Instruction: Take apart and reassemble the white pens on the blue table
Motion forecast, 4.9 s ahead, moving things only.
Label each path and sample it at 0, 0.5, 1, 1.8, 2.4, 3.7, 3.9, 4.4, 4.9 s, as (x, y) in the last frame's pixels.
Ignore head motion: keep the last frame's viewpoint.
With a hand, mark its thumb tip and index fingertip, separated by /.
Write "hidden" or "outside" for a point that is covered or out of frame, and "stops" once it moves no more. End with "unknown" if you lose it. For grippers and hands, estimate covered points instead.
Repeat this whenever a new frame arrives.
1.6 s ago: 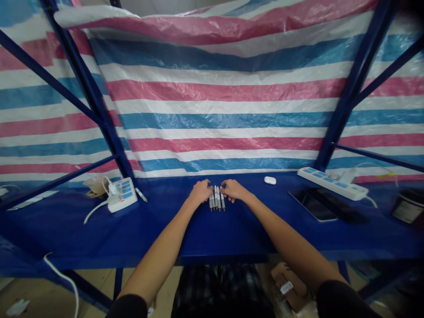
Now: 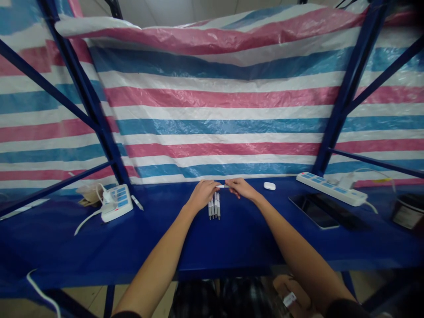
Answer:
white pen with grey grip: (221, 186) (220, 187) (222, 188) (222, 188) (222, 189) (220, 189) (220, 190) (215, 189) (211, 189)
right hand: (224, 182)/(227, 191) (222, 182)/(225, 190) (223, 185)/(225, 194) (223, 183)/(226, 193) (222, 187)/(225, 193) (223, 188)/(225, 186) (222, 186)/(224, 192) (226, 188)/(224, 187) (233, 186)/(231, 184)

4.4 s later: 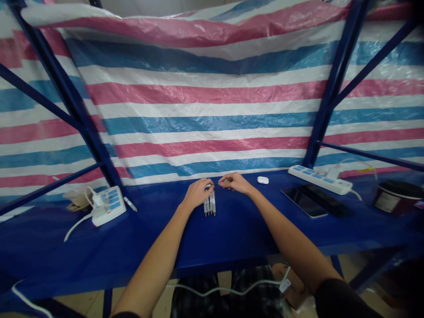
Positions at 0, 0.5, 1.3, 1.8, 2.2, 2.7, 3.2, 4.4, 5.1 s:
right hand: (220, 185)/(219, 184) (227, 182)/(225, 181) (223, 181)/(225, 180) (227, 180)/(228, 178) (220, 185)/(221, 183) (218, 184)/(220, 185) (221, 175)/(222, 178) (219, 188)/(220, 185) (215, 188)/(216, 187)

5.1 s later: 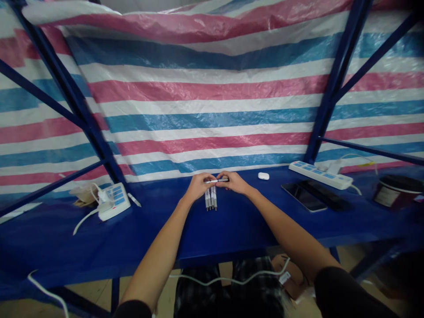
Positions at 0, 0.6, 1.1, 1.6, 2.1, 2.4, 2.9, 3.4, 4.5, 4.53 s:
white pen with grey grip: (213, 181) (213, 182) (213, 182) (209, 171) (189, 182) (189, 182) (195, 198) (203, 198) stops
white pen with grey grip: (215, 198) (215, 198) (215, 198) (215, 198) (215, 198) (215, 198) (215, 198) (217, 197) (216, 180) (216, 180)
left hand: (217, 183)/(216, 181) (216, 184)/(216, 181) (215, 184)/(216, 182) (209, 170)/(203, 160) (176, 167)/(180, 176) (179, 166)/(183, 173) (200, 190)/(198, 184) (202, 187)/(200, 185) (217, 181)/(220, 179) (218, 182)/(220, 180)
right hand: (216, 183)/(217, 183) (216, 182)/(218, 185) (217, 184)/(217, 184) (217, 176)/(218, 180) (214, 177)/(213, 180) (214, 177)/(213, 181) (212, 192)/(219, 197) (216, 194)/(224, 197) (219, 175)/(221, 184) (219, 175)/(221, 184)

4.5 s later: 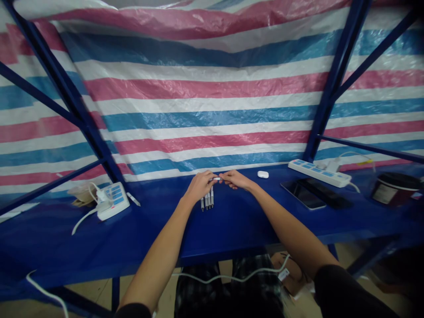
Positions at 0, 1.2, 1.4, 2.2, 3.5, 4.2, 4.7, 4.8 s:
white pen with grey grip: (216, 178) (213, 179) (213, 179) (213, 179) (205, 180) (205, 178) stops
left hand: (217, 180)/(220, 178) (215, 180)/(217, 180) (215, 181)/(217, 180) (215, 180)/(217, 178) (210, 178)/(211, 180) (214, 177)/(210, 180) (206, 177)/(209, 171) (207, 178)/(210, 171)
right hand: (218, 174)/(221, 183) (215, 178)/(216, 180) (216, 175)/(218, 183) (217, 177)/(218, 175) (224, 176)/(223, 175) (219, 173)/(220, 175) (230, 167)/(230, 167) (229, 168)/(229, 168)

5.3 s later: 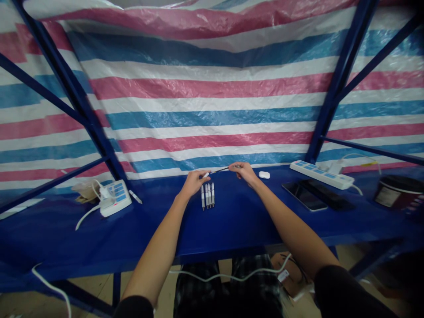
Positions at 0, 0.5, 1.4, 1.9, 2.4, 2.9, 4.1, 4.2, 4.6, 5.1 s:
white pen with grey grip: (205, 175) (207, 175) (210, 179) (207, 178) (209, 178) (213, 180) stops
left hand: (210, 178)/(211, 172) (212, 180)/(213, 173) (215, 181)/(217, 179) (212, 179)/(213, 178) (213, 180)/(214, 179) (217, 181)/(218, 182) (216, 182)/(216, 180) stops
right hand: (229, 168)/(228, 169) (226, 170)/(227, 171) (218, 177)/(219, 179) (226, 175)/(224, 172) (224, 179)/(222, 176) (217, 181)/(217, 181) (217, 179)/(217, 181) (217, 180)/(217, 182) stops

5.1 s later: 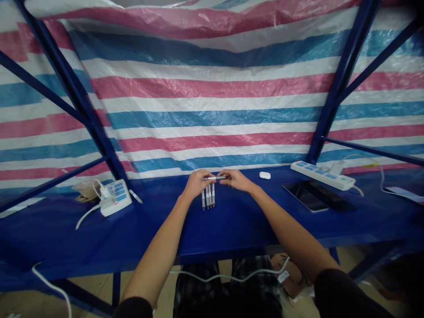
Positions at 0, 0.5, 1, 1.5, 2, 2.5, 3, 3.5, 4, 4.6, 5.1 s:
white pen with grey grip: (213, 178) (213, 178) (212, 178) (208, 172) (191, 182) (193, 197) (201, 199) stops
white pen with grey grip: (213, 195) (213, 195) (213, 195) (213, 195) (213, 195) (213, 195) (219, 194) (217, 177) stops
left hand: (216, 180)/(215, 178) (216, 181)/(215, 180) (216, 181)/(215, 179) (196, 158)/(201, 161) (185, 167)/(184, 167) (200, 180)/(198, 179) (198, 182)/(197, 179) (218, 179)/(219, 177) stops
right hand: (219, 182)/(218, 179) (220, 183)/(223, 187) (219, 179)/(220, 184) (214, 176)/(214, 179) (215, 176)/(212, 179) (211, 189)/(217, 193) (215, 194)/(222, 194) (220, 175)/(222, 182) (221, 176)/(222, 175) (221, 177)/(221, 173) (220, 175)/(220, 177)

